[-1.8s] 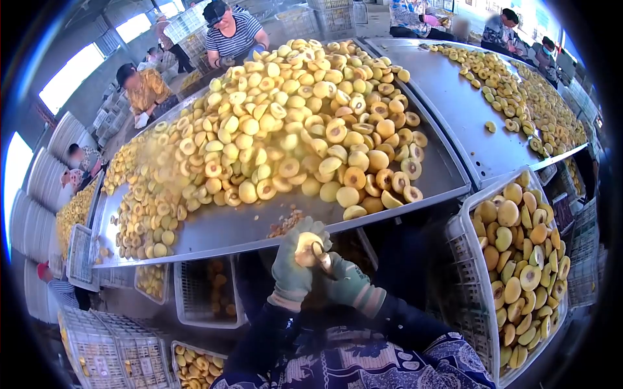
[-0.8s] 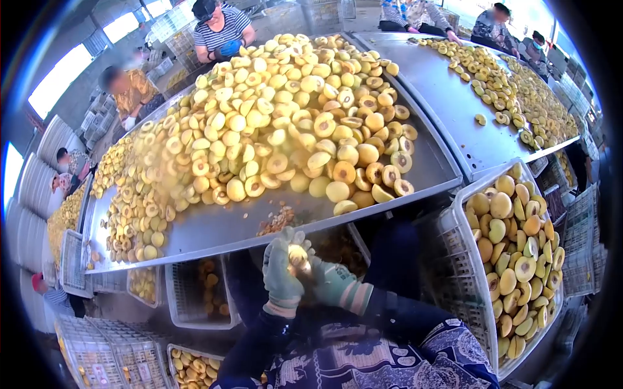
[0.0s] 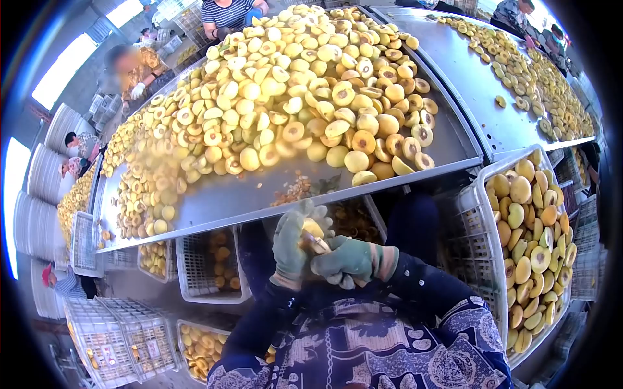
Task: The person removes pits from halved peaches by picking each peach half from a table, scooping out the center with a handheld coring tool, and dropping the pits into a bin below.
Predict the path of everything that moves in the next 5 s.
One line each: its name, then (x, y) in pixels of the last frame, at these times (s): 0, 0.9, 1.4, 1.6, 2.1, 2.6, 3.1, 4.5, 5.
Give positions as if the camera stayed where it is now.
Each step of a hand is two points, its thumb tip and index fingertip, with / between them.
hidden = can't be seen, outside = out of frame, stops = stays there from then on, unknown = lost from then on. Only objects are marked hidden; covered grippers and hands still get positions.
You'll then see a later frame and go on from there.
metal coring tool: (318, 244) (317, 231) (425, 111) (434, 112) (339, 105) (290, 115) (312, 203) (299, 244) (292, 248)
bunch of peach halves: (383, 151) (383, 151) (383, 151) (392, 139) (322, 148) (276, 157) (289, 162) stops
left hand: (293, 212)/(308, 201) (233, 215)/(225, 206) (352, 179)/(353, 166) (395, 182)/(399, 172) (340, 182)/(343, 163) (327, 179)/(323, 173) (263, 210)/(286, 196) (268, 220)/(277, 211) (268, 220)/(278, 213)
right hand: (314, 264)/(314, 269) (317, 258)/(315, 259) (413, 118)/(424, 121) (421, 112)/(423, 110) (331, 110)/(333, 106) (285, 130)/(288, 125) (300, 217)/(297, 209) (297, 258)/(292, 241) (285, 268)/(290, 269)

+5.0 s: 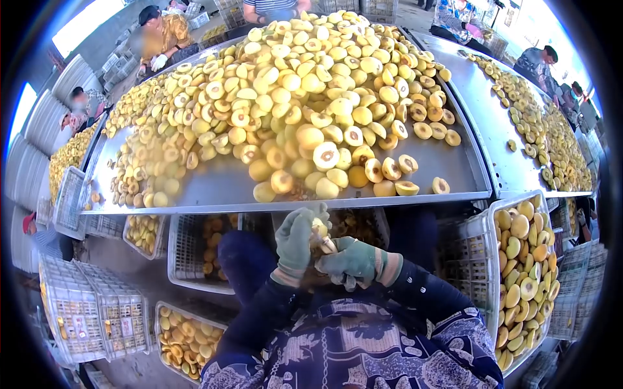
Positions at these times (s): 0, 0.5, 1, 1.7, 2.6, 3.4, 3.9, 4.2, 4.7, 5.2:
metal coring tool: (327, 245) (332, 243) (331, 248) (337, 226) (333, 225) (352, 241) (347, 248) (352, 243) (345, 249) (350, 245)
orange-yellow peach half: (282, 182) (282, 182) (282, 182) (282, 182) (320, 213) (344, 232) (339, 237) (340, 233) (343, 235) (347, 228)
left hand: (304, 213)/(314, 208) (311, 210)/(327, 209) (314, 210)/(328, 206) (224, 198)/(213, 192) (303, 189)/(318, 184) (339, 213)/(343, 203) (338, 213)/(343, 214) (339, 214)/(348, 212) (332, 215)/(339, 208) (340, 213)/(341, 202)
right hand: (318, 265)/(320, 267) (322, 266)/(323, 269) (332, 259)/(322, 276) (325, 232)/(320, 242) (324, 237)/(325, 229) (342, 262)/(333, 256) (335, 265)/(333, 265) (342, 263)/(337, 265) (341, 259)/(336, 275) (351, 248)/(349, 260)

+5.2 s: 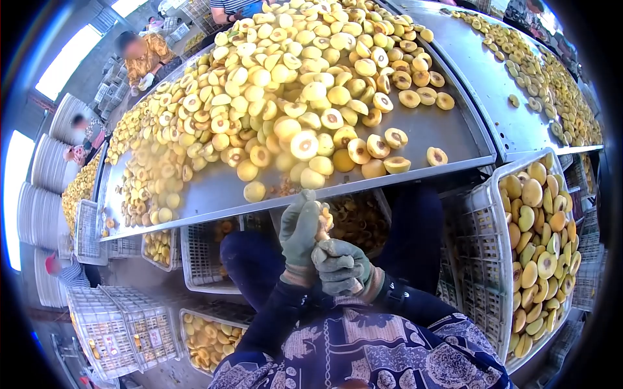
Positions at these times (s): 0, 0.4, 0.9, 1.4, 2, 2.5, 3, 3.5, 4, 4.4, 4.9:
metal coring tool: (323, 240) (328, 224) (317, 229) (326, 224) (340, 222) (331, 217) (331, 222) (329, 219) (318, 220) (313, 218) (319, 236)
orange-yellow peach half: (323, 221) (298, 215) (298, 227) (293, 232) (289, 228) (282, 231) (280, 231) hidden hidden hidden hidden
yellow peach half: (254, 192) (254, 192) (254, 192) (254, 192) (254, 192) (254, 192) (254, 192) (254, 192) (246, 180) (294, 212) (306, 229)
left hand: (311, 207)/(311, 195) (281, 197)/(288, 194) (286, 205)/(295, 204) (287, 209)/(295, 214) (281, 204)/(296, 214) (276, 209)/(292, 220) (273, 205)/(290, 213) (213, 204)/(208, 204) (248, 180)/(251, 170) (271, 195)/(292, 182) (291, 204)/(311, 199)
right hand: (327, 243)/(321, 258) (320, 235)/(312, 243) (322, 245)/(325, 229) (331, 234)/(332, 224) (345, 225)/(346, 222) (332, 221)/(337, 219) (335, 225)/(337, 223) (326, 229)/(335, 223) (308, 232)/(311, 231) (304, 233)/(304, 222) (311, 253)/(308, 245)

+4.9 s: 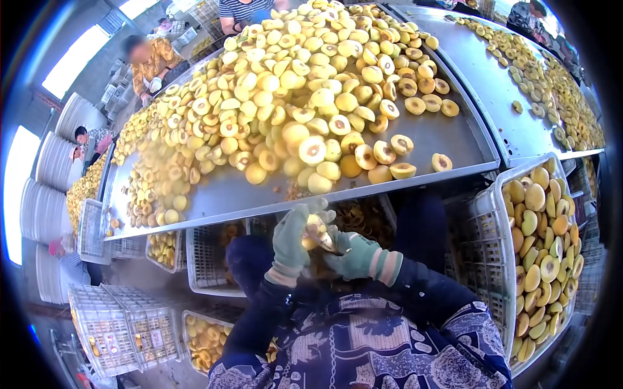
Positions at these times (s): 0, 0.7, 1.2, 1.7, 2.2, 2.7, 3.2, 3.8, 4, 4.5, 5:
metal coring tool: (326, 239) (318, 242) (331, 231) (319, 224) (324, 215) (331, 233) (331, 234) (338, 224) (347, 219) (335, 210) (334, 230)
yellow peach half: (256, 173) (256, 173) (256, 173) (252, 170) (307, 205) (322, 223) (323, 216) hidden hidden hidden hidden
pale peach half with red pit: (312, 150) (312, 150) (312, 150) (312, 150) (312, 150) (312, 150) (312, 150) (312, 150) (315, 147) (317, 192) (323, 219)
left hand: (300, 206)/(319, 203) (297, 206)/(313, 201) (225, 209)/(217, 204) (255, 169)/(249, 166) (287, 195)/(308, 186) (306, 202)/(323, 197) (314, 206)/(321, 191) (268, 176)/(258, 165) (327, 147)/(303, 138) (306, 182)/(319, 173) (308, 205)/(320, 191)
right hand: (319, 255)/(315, 248) (314, 256)/(314, 270) (323, 244)/(319, 254) (309, 236)/(309, 243) (313, 232)/(315, 221) (326, 254)/(322, 240) (332, 245)/(327, 267) (328, 237)/(331, 244) (336, 231)/(338, 234) (322, 219)/(323, 217) (325, 247)/(325, 230)

